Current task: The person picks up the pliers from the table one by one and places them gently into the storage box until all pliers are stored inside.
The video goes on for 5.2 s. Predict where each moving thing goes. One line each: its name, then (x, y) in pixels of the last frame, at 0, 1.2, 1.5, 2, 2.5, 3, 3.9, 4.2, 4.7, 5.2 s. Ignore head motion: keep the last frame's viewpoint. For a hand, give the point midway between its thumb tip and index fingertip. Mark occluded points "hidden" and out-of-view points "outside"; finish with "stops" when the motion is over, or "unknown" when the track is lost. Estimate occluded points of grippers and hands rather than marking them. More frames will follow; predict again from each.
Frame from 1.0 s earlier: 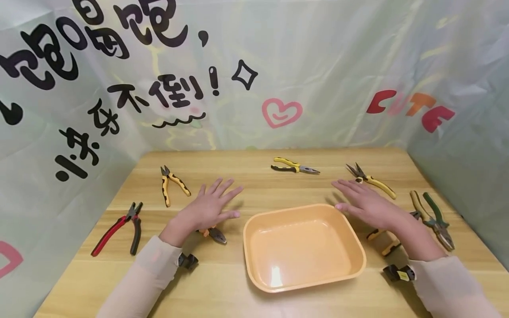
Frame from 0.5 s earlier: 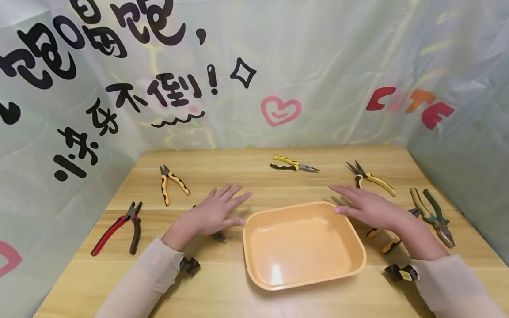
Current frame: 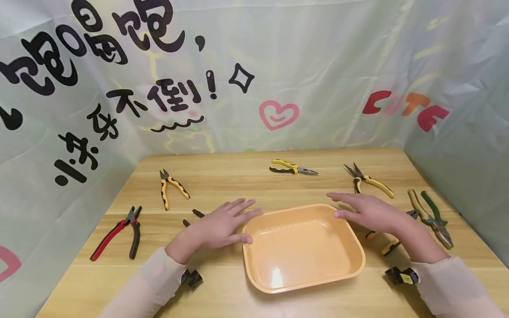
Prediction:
peach plastic storage box: (303, 247) (304, 248) (302, 246) (303, 244) (300, 239) (296, 235) (292, 228) (288, 224) (284, 218) (281, 212)
left hand: (262, 226) (263, 239) (262, 237) (263, 240) (261, 240) (258, 232) (254, 221) (251, 217) (249, 209) unknown
right hand: (336, 205) (337, 225) (337, 222) (340, 227) (340, 228) (337, 222) (330, 216) (328, 212) (323, 206) (318, 200)

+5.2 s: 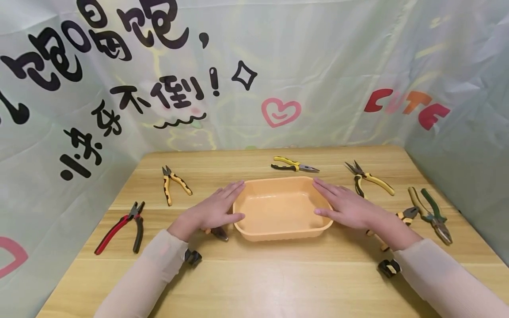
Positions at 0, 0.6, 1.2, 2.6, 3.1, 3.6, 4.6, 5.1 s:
peach plastic storage box: (282, 208) (279, 202) (279, 196) stops
right hand: (320, 196) (316, 190) (315, 185) unknown

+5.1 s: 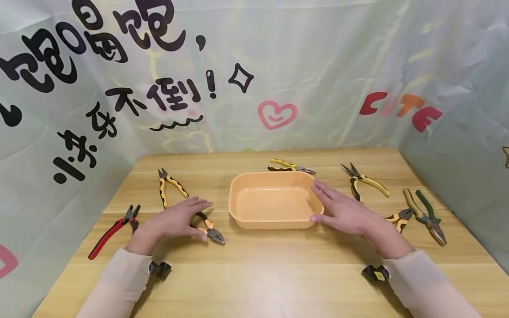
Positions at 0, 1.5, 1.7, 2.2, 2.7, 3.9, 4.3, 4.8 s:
black and orange combination pliers: (206, 229) (203, 229) (203, 228) (201, 224) (199, 223) (197, 211) (197, 209) (200, 207)
left hand: (213, 221) (212, 232) (212, 232) (210, 229) (207, 226) (205, 213) (205, 212) (209, 209)

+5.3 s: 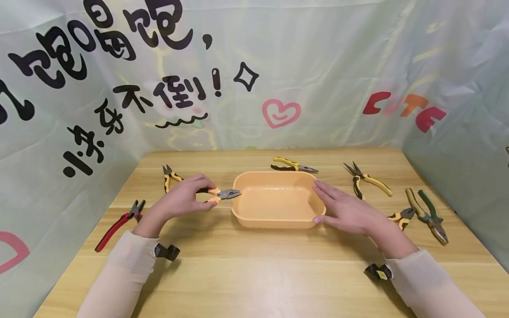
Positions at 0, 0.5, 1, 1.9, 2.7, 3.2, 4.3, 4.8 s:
black and orange combination pliers: (212, 195) (222, 189) (234, 185) (249, 180) (263, 176) (271, 180) (279, 192) (279, 196)
left hand: (220, 198) (230, 192) (243, 187) (258, 182) (271, 179) (279, 183) (283, 191) (285, 196)

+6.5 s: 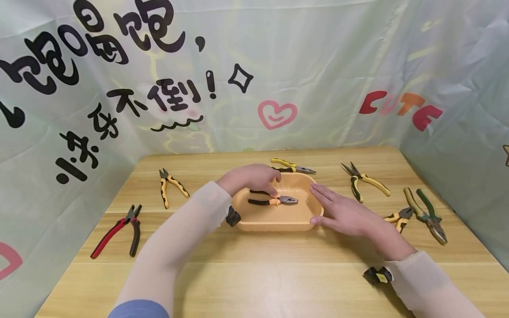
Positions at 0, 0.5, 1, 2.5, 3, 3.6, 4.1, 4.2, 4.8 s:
left hand: (283, 189) (278, 184) (273, 181) (235, 170) (219, 172) (200, 174) (194, 181) (193, 182) (191, 188)

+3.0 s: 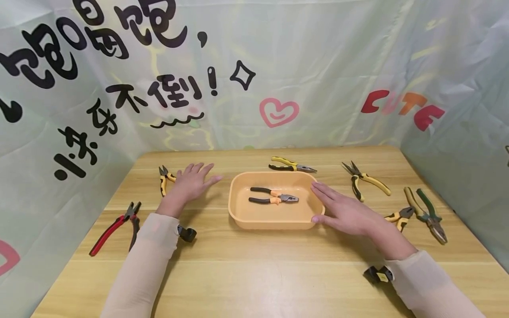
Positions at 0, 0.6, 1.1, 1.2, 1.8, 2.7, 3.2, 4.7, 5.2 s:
left hand: (220, 170) (200, 172) (194, 179) (193, 180) (192, 186) (185, 188) (180, 182) (170, 182) (172, 182)

